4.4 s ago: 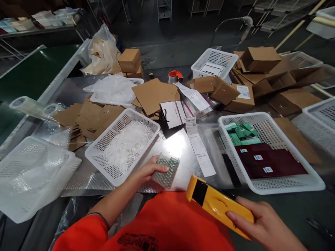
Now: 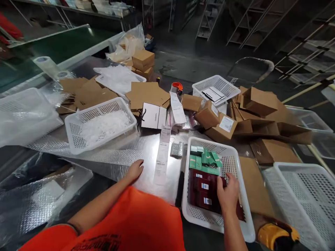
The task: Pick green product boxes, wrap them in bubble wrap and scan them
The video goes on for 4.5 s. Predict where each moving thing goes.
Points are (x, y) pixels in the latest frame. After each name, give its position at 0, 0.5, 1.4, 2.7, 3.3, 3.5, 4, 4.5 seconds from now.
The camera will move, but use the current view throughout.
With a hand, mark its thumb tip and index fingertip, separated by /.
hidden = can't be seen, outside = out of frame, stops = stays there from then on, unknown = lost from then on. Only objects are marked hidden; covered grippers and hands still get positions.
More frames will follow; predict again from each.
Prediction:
bubble wrap strip: (102, 158) (110, 162) stops
small green product boxes: (197, 150) (197, 150) (197, 150) (196, 150) (194, 166) (191, 170) (185, 180) (178, 178)
left hand: (141, 166)/(143, 161) (145, 170)/(148, 165) (154, 168)/(155, 163) (157, 174)/(160, 166) (195, 168)/(189, 156) (194, 173)/(189, 162) (183, 183)/(184, 170) (178, 179)/(178, 169)
right hand: (218, 176)/(222, 172) (204, 164)/(204, 161) (174, 184)/(172, 179) (199, 153)/(198, 147) (196, 171)/(194, 161) (192, 176)/(189, 166) (185, 185)/(184, 174) (180, 183)/(178, 171)

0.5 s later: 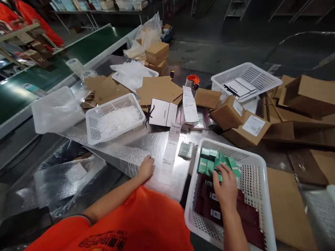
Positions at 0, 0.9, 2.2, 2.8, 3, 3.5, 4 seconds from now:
small green product boxes: (209, 153) (209, 153) (209, 153) (200, 173) (195, 179) (185, 188) (178, 184)
left hand: (152, 166)/(155, 162) (161, 166)/(163, 161) (163, 173)/(167, 165) (200, 176)/(197, 161) (198, 182)/(195, 168) (183, 191)/(187, 176) (178, 186)/(181, 173)
right hand: (216, 172)/(216, 168) (177, 188)/(176, 182) (213, 157)/(213, 151) (201, 180)/(200, 168) (196, 184)/(194, 172) (186, 194)/(186, 182) (180, 189)/(179, 177)

